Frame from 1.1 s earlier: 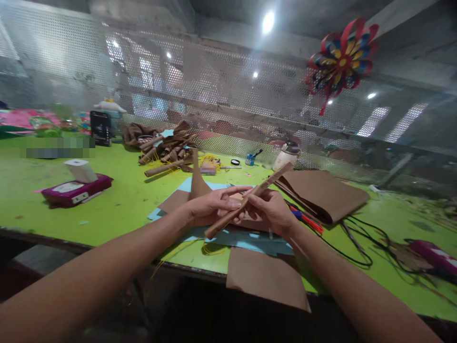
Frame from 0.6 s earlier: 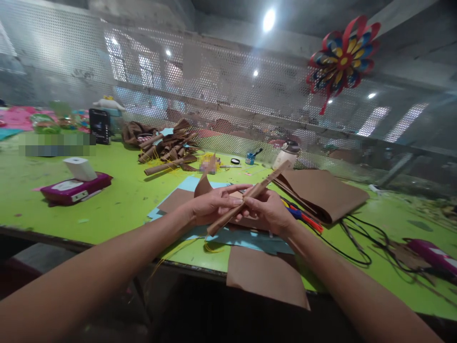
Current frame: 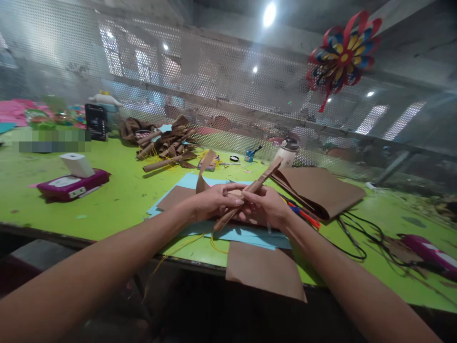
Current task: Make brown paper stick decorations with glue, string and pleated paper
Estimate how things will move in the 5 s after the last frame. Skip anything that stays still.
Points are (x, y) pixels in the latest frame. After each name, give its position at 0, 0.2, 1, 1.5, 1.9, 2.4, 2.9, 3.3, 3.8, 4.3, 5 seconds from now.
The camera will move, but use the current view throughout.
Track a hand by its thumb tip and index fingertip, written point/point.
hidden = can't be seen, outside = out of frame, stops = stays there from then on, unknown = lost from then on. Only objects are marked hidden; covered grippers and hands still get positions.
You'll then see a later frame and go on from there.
rolled brown paper stick: (248, 195) (249, 194) (251, 188) (258, 189) (255, 193) (253, 190) (249, 190) (246, 195) (253, 203) (252, 193) (251, 184)
long yellow string: (175, 250) (178, 250) (187, 247) (202, 247) (205, 247) (211, 245) (212, 244) (206, 249) (203, 252) (203, 250) (201, 254)
left hand: (243, 203)/(252, 188) (243, 201)/(250, 187) (243, 202)/(249, 190) (231, 181)/(226, 184) (228, 178)/(227, 181) (219, 166)/(215, 181) (191, 151)/(200, 158) (215, 158)/(218, 155) (246, 207)/(246, 202) (229, 192)/(236, 184) (217, 181)/(216, 159)
right hand: (246, 196)/(244, 196) (248, 194)/(247, 198) (244, 195)/(240, 195) (256, 189)/(250, 187) (252, 196)/(244, 193) (255, 189)/(245, 194) (254, 187)/(246, 194) (251, 193)/(247, 204) (248, 200)/(245, 212) (259, 195)/(255, 199) (270, 191)/(270, 200)

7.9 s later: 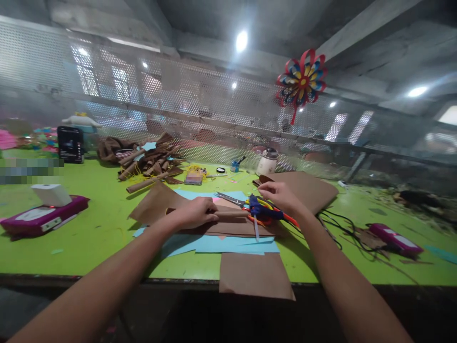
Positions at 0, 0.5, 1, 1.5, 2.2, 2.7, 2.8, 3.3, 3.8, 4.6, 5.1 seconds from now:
rolled brown paper stick: (211, 214) (210, 213) (210, 216) (210, 218) (209, 215) (211, 213) (213, 213) (215, 212) (220, 211) (217, 214) (216, 215)
blue hot glue gun: (261, 209) (259, 206) (261, 200) (268, 185) (255, 192) (258, 197) stops
right hand: (260, 193)/(258, 193) (269, 216)/(268, 211) (270, 209)/(268, 205) (272, 192)/(271, 189) (263, 199)/(259, 194) (266, 193)/(261, 191) (261, 188)/(258, 187) (233, 217)/(231, 217) (236, 216)/(238, 218) (241, 216)/(246, 222) (241, 217)/(243, 222)

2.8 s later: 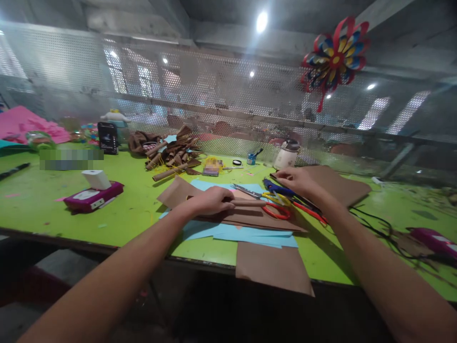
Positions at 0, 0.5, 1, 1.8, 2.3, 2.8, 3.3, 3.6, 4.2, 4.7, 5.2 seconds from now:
left hand: (234, 207)/(233, 206) (235, 207)/(235, 206) (237, 205)/(238, 203) (237, 206)/(235, 210) (235, 207)/(233, 211) (235, 205)/(232, 210) (238, 204)/(232, 207) (239, 203)/(241, 201) (237, 200)/(236, 202) (231, 228)/(238, 215) (230, 214)/(252, 202)
right hand: (278, 180)/(275, 178) (248, 207)/(246, 207) (251, 206)/(252, 209) (256, 207)/(261, 213) (256, 207)/(258, 212) (257, 209)/(260, 215) (293, 180)/(290, 183) (292, 264)/(284, 253) (285, 279)/(277, 274) (267, 250)/(268, 252) (250, 227)/(247, 227)

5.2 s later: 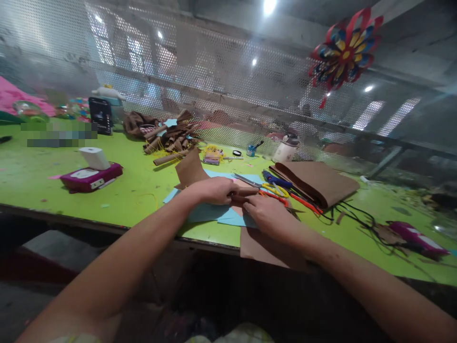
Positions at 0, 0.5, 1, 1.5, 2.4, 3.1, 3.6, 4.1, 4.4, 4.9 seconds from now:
rolled brown paper stick: (225, 191) (223, 189) (225, 189) (227, 188) (230, 193) (232, 191) (233, 191) (233, 184) (236, 183) (237, 182)
rectangular brown paper sheet: (271, 249) (271, 249) (271, 249) (271, 249) (271, 245) (276, 199) (275, 208) (277, 213) (260, 244) (248, 216)
small brown paper piece: hidden hidden (240, 208) (244, 214) (261, 230) stops
stack of blue and brown paper sheets: (230, 209) (230, 209) (230, 209) (230, 209) (230, 209) (231, 196) (232, 186) (233, 183) (237, 185) (238, 183)
left hand: (234, 200)/(256, 190) (230, 197)/(238, 195) (232, 196)/(235, 197) (234, 195)/(234, 197) (239, 218)/(236, 207) unknown
right hand: (252, 213)/(249, 213) (249, 208)/(247, 212) (258, 213)/(255, 215) (265, 226)/(257, 229) (287, 269)/(274, 243) (300, 203)/(294, 202) (297, 221)/(290, 221) (301, 217)/(291, 213) (295, 251)/(278, 247) (273, 219)/(264, 221)

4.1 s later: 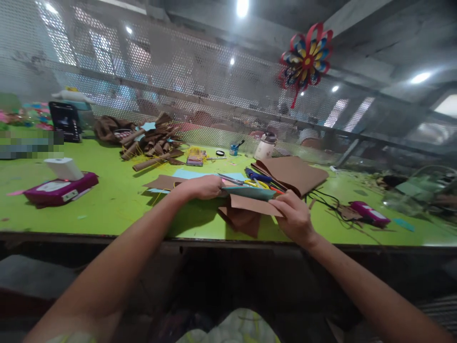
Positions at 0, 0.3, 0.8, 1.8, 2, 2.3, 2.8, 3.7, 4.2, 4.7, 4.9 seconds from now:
rolled brown paper stick: (216, 184) (218, 183) (219, 181) (219, 180) (220, 180) (221, 180) (216, 189) (214, 197) (213, 191) (212, 186) (211, 183)
rectangular brown paper sheet: (256, 206) (243, 235) (232, 212) (236, 206) (217, 223) (212, 217) (225, 216) (224, 229) stops
small brown paper piece: (241, 221) (241, 221) (241, 221) (241, 221) (241, 221) (241, 221) (241, 221) (288, 234) (264, 189) (256, 191) (254, 178)
stack of blue and brown paper sheets: (216, 183) (220, 184) (221, 182) (222, 181) (222, 181) (223, 180) (216, 190) (215, 198) stops
yellow-handled scissors: (250, 183) (251, 181) (253, 181) (255, 179) (256, 179) (258, 178) (252, 182) (251, 178) stops
left hand: (222, 193)/(220, 198) (226, 192)/(221, 195) (228, 192)/(223, 196) (230, 190)/(223, 194) (229, 189)/(222, 194) (230, 190)/(222, 194) (225, 200)/(226, 200) (235, 217)/(237, 206) unknown
right hand: (276, 207)/(267, 204) (271, 236)/(257, 235) (252, 211)/(245, 215) (255, 218)/(251, 220) (240, 231)/(233, 231) (229, 227)/(227, 219) (251, 221)/(246, 204) (318, 242)/(312, 232) (283, 191)/(284, 193) (273, 188)/(275, 192) (269, 184)/(269, 183)

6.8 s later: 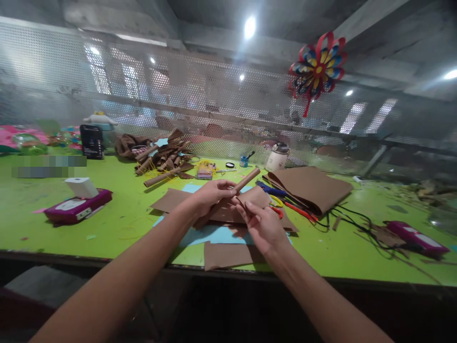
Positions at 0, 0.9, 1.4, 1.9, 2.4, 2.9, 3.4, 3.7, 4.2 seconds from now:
rolled brown paper stick: (226, 195) (234, 198) (223, 211) (221, 209) (224, 207) (238, 201) (244, 183) stops
small brown paper piece: (253, 201) (251, 215) (242, 226) (240, 213) (243, 221) stops
left hand: (238, 194)/(240, 188) (242, 202)/(248, 200) (227, 216)/(232, 218) (224, 216)/(234, 215) (225, 212)/(239, 201) (226, 193)/(231, 183) (207, 163)/(202, 148) (217, 172)/(214, 167) (196, 160)/(197, 166)
right hand: (243, 204)/(245, 200) (268, 222)/(257, 215) (256, 229)/(248, 231) (250, 212)/(245, 216) (260, 219)/(242, 206) (240, 205)/(233, 199) (248, 194)/(244, 189) (249, 194)/(246, 189) (253, 194)/(250, 188)

